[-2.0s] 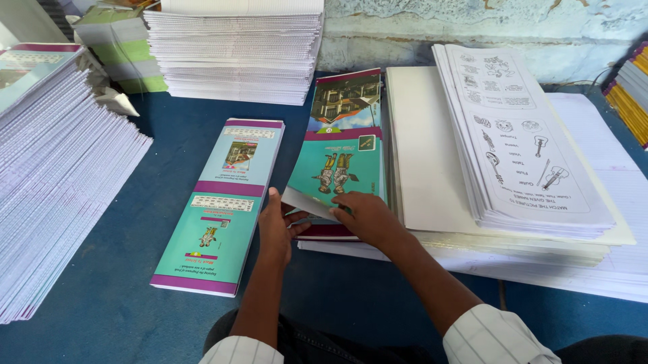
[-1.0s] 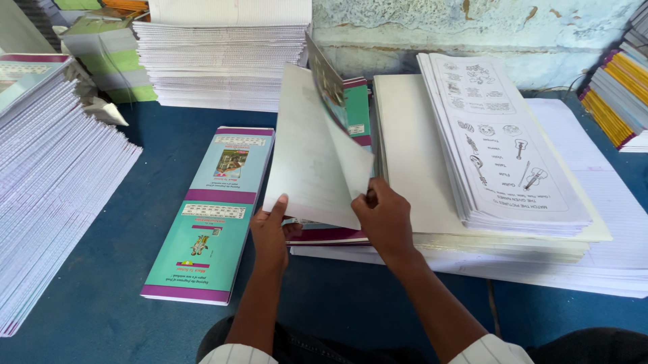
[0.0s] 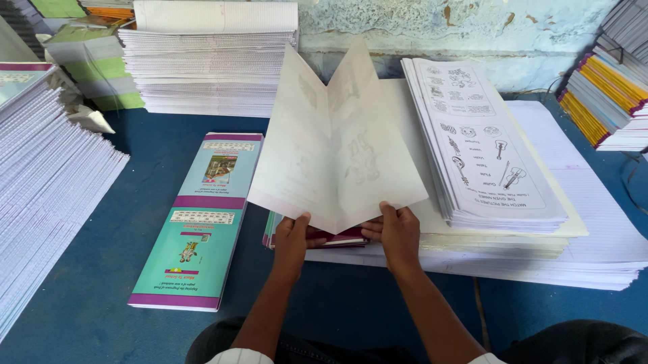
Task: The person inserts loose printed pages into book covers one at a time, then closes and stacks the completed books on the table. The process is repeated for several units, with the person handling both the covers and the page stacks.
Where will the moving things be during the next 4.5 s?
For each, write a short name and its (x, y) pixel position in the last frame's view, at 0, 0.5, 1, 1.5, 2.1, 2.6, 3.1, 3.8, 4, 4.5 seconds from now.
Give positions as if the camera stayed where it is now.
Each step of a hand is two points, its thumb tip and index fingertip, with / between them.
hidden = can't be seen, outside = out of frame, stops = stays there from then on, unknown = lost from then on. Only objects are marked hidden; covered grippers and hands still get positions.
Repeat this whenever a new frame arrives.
left hand: (305, 214)/(315, 215) (304, 212)/(315, 215) (312, 209)/(324, 216) (315, 210)/(330, 223) (315, 211)/(328, 216) (316, 222)/(326, 224) (318, 223)/(326, 224) stops
right hand: (383, 203)/(376, 210) (386, 214)/(379, 225) (398, 220)/(389, 239) (409, 199)/(421, 219) (433, 180)/(454, 169) (441, 176)/(457, 174) (447, 176)/(458, 172) (445, 181)/(455, 187) (439, 179)/(447, 180) (479, 178)/(513, 181)

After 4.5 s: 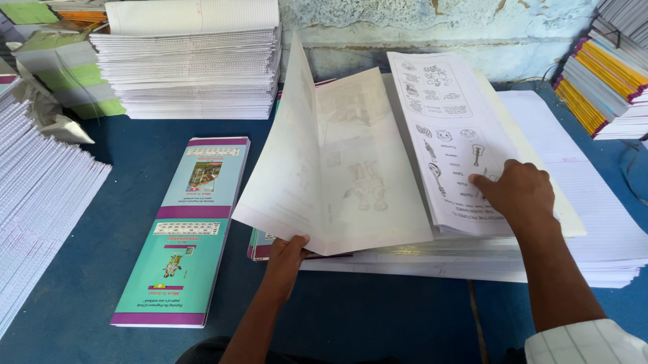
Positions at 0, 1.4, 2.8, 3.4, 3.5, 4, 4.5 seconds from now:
teal, blue and purple book cover: (321, 153) (318, 155) (298, 175) (307, 160) (313, 139) (334, 139) (337, 144)
bunch of white printed pages: (452, 124) (435, 132) (356, 150) (351, 153) (353, 155) hidden hidden
left hand: (306, 236)/(315, 234) (305, 237)/(315, 236) (308, 237)/(318, 236) (322, 241)/(324, 229) (329, 246)/(319, 221) (329, 261)/(333, 233) (330, 257)/(332, 242)
right hand: (470, 181)/(506, 183) (466, 170)/(484, 171) (382, 175)/(386, 158) (375, 177)/(381, 160) (375, 178)/(381, 163) (383, 166)/(388, 166) (378, 176)/(387, 178)

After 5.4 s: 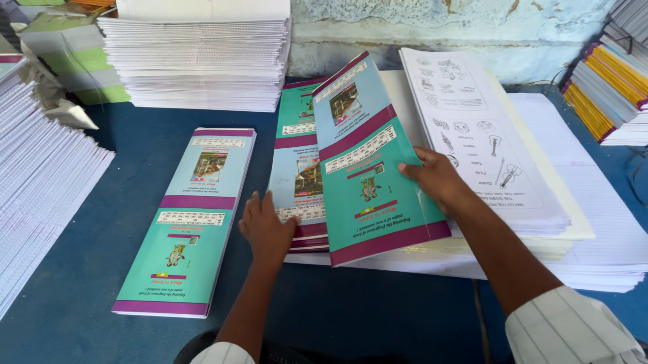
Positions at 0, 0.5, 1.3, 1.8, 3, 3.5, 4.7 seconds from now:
teal, blue and purple book cover: (358, 134) (351, 132) (388, 195) (397, 214) (393, 219) (388, 216) (370, 177)
left hand: (300, 215)/(270, 192) (322, 171)/(326, 168) (351, 221)/(351, 206) (362, 243)/(354, 223) (362, 252)/(351, 237) (360, 254)/(349, 236) (330, 237)/(315, 220)
right hand: (400, 167)/(398, 153) (410, 196)/(404, 177) (421, 231)/(426, 205) (424, 243)/(430, 218) (418, 249)/(421, 228) (415, 254)/(416, 234) (408, 239)/(411, 214)

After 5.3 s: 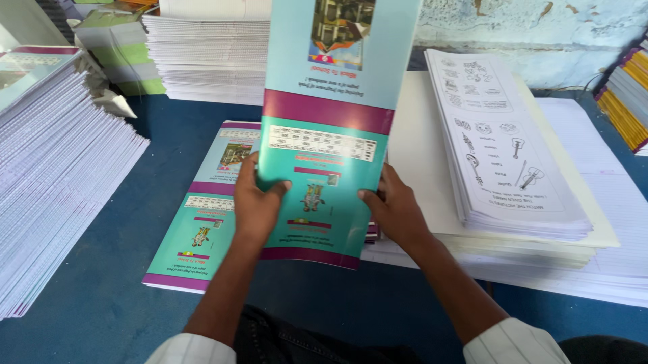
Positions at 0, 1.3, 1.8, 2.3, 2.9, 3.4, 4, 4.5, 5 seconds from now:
teal, blue and purple book cover: (328, 113) (202, 162) (212, 185) (217, 189) (220, 191) (220, 191) (214, 188) (219, 191) (219, 191)
left hand: (288, 183)/(271, 153) (167, 211)/(159, 189) (180, 227)/(171, 207) (187, 227)/(174, 211) (188, 228)/(177, 214) (189, 229)/(178, 216) (200, 201)/(190, 184) (267, 195)/(257, 181) (309, 221)/(289, 204)
right hand: (362, 192)/(369, 164) (217, 224)/(229, 197) (226, 237)/(236, 220) (228, 236)/(238, 222) (229, 238)/(238, 221) (234, 241)/(251, 222) (230, 207)/(244, 192) (272, 203)/(275, 183) (338, 220)/(342, 204)

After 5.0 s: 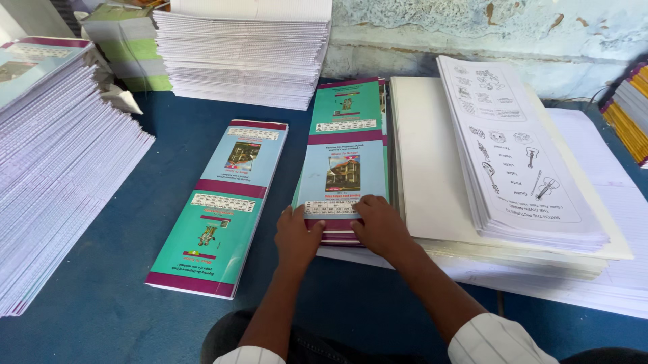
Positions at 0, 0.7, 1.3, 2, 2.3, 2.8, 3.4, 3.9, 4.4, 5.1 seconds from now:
teal, blue and purple book cover: (345, 138) (344, 141) (344, 139) (344, 140) (344, 140) (344, 140) (337, 142) (324, 138) (324, 145) (320, 153)
left hand: (322, 225)/(302, 206) (304, 212)/(299, 206) (297, 205)/(299, 199) (286, 196)/(305, 200) (306, 211)/(313, 210) (309, 210)/(312, 208) (298, 209)/(301, 205) (305, 206)/(310, 208) (295, 199)/(317, 209) (304, 186)/(308, 168)
right hand: (354, 223)/(357, 208) (351, 227)/(355, 213) (347, 231)/(350, 203) (356, 209)/(354, 198) (355, 217)/(355, 213) (354, 231)/(354, 211) (352, 235)/(354, 219) (370, 221)/(366, 211) (388, 204)/(385, 201) (413, 191)/(408, 186)

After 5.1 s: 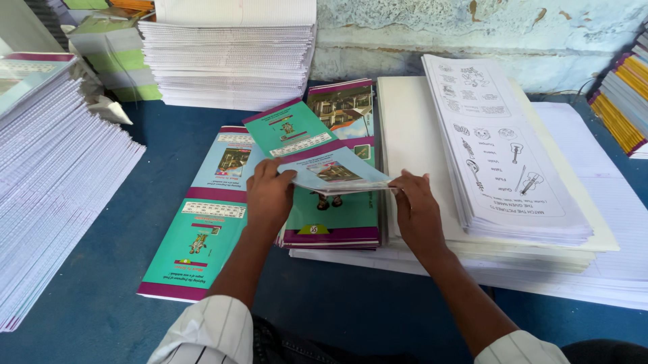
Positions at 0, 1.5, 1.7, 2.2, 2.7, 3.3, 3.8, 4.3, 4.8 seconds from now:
teal, blue and purple book cover: (309, 154) (321, 171) (320, 170) (321, 174) (326, 164) (322, 156) (335, 164) (355, 172) (347, 171)
left hand: (291, 188)/(293, 169) (372, 167)/(366, 166) (377, 161)/(367, 158) (344, 174)/(343, 170) (333, 213)/(320, 197) (316, 145)/(312, 149) (336, 140)/(337, 150) (338, 143)/(347, 154) (294, 149)/(315, 152)
right hand: (397, 189)/(392, 185) (331, 209)/(328, 200) (319, 212)/(320, 204) (336, 188)/(330, 192) (344, 169)/(341, 176) (334, 189)/(336, 181) (341, 200)/(351, 183) (365, 173)/(373, 157) (422, 192)/(436, 165)

